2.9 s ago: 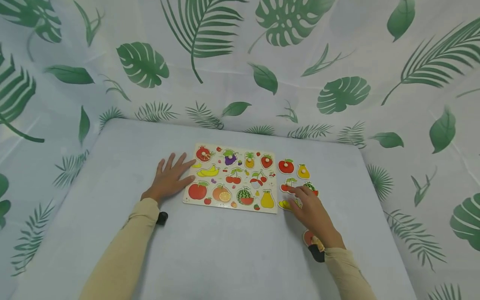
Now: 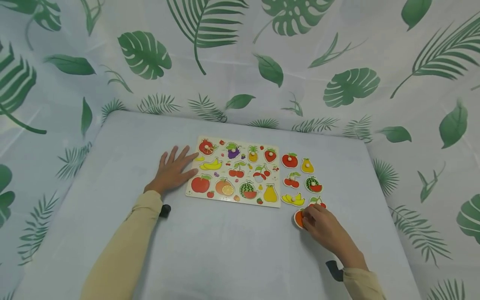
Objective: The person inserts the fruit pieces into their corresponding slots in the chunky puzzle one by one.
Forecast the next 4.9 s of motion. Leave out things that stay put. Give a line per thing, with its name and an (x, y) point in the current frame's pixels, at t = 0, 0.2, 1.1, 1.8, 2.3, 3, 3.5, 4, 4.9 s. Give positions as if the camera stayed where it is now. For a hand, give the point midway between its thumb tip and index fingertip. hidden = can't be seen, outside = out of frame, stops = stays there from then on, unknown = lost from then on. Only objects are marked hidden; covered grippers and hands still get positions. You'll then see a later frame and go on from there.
orange fruit puzzle piece: (303, 219) (297, 214) (248, 189) (225, 184) stops
right hand: (310, 219) (304, 215) (256, 186) (232, 182) (229, 186) (229, 186) (229, 186) (230, 184) (271, 184)

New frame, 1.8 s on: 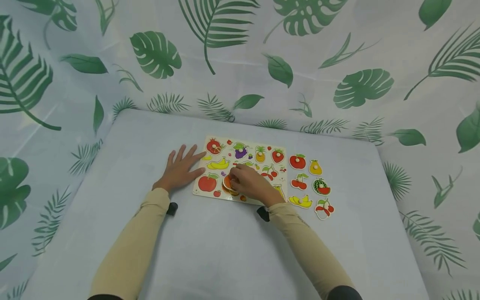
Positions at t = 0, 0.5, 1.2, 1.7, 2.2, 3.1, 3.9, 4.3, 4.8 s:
right hand: (239, 182) (236, 186) (236, 185) (236, 186) (237, 184) (278, 185) (330, 201) (332, 206) (331, 207)

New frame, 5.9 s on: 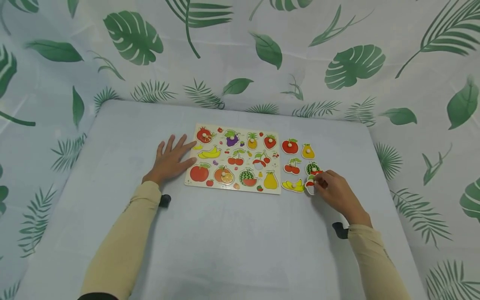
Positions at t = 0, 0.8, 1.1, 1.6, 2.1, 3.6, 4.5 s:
red and white lychee puzzle piece: (313, 185) (290, 167) (277, 162) (262, 160) stops
right hand: (322, 185) (299, 167) (286, 161) (271, 159) (266, 160) (269, 159) (291, 164)

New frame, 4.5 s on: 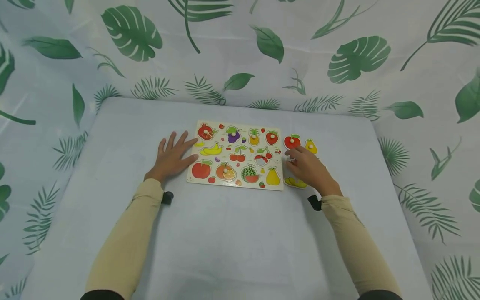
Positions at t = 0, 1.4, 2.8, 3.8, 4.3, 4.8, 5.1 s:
yellow banana puzzle piece: (295, 182) (295, 181) (278, 164) (230, 144) (210, 142) (206, 148) (207, 148)
right hand: (293, 161) (302, 183) (286, 165) (237, 144) (218, 140) (215, 146) (215, 148)

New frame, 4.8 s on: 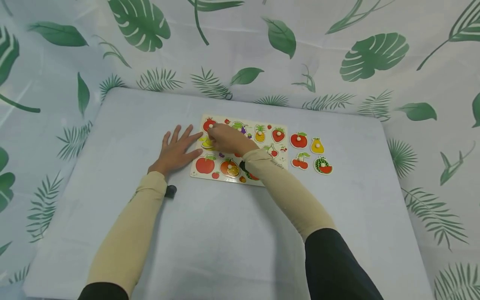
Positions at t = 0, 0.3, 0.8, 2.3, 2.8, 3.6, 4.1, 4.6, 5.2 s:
red cherry puzzle piece: (300, 162) (300, 162) (300, 162) (300, 162) (300, 162) (302, 161) (301, 161) (300, 159) (281, 148)
right hand: (220, 142) (220, 144) (222, 146) (260, 142) (293, 144) (309, 161) (308, 160) (307, 158) (287, 148)

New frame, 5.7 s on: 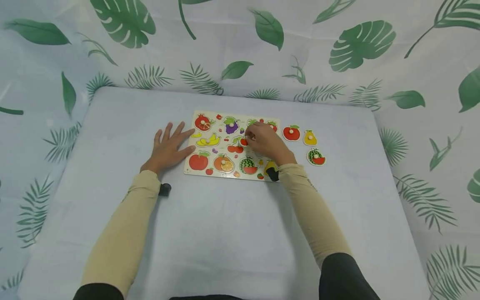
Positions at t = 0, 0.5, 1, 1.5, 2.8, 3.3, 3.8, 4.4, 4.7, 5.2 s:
red cherry puzzle piece: (247, 140) (233, 146) stops
watermelon puzzle piece: (317, 157) (317, 157) (317, 157) (317, 157) (317, 157) (316, 156) (316, 156) (316, 156) (315, 156) (299, 156)
right hand: (254, 139) (240, 143) (241, 144) (241, 144) (317, 150) (324, 157) (323, 158) (322, 157) (323, 157) (307, 156)

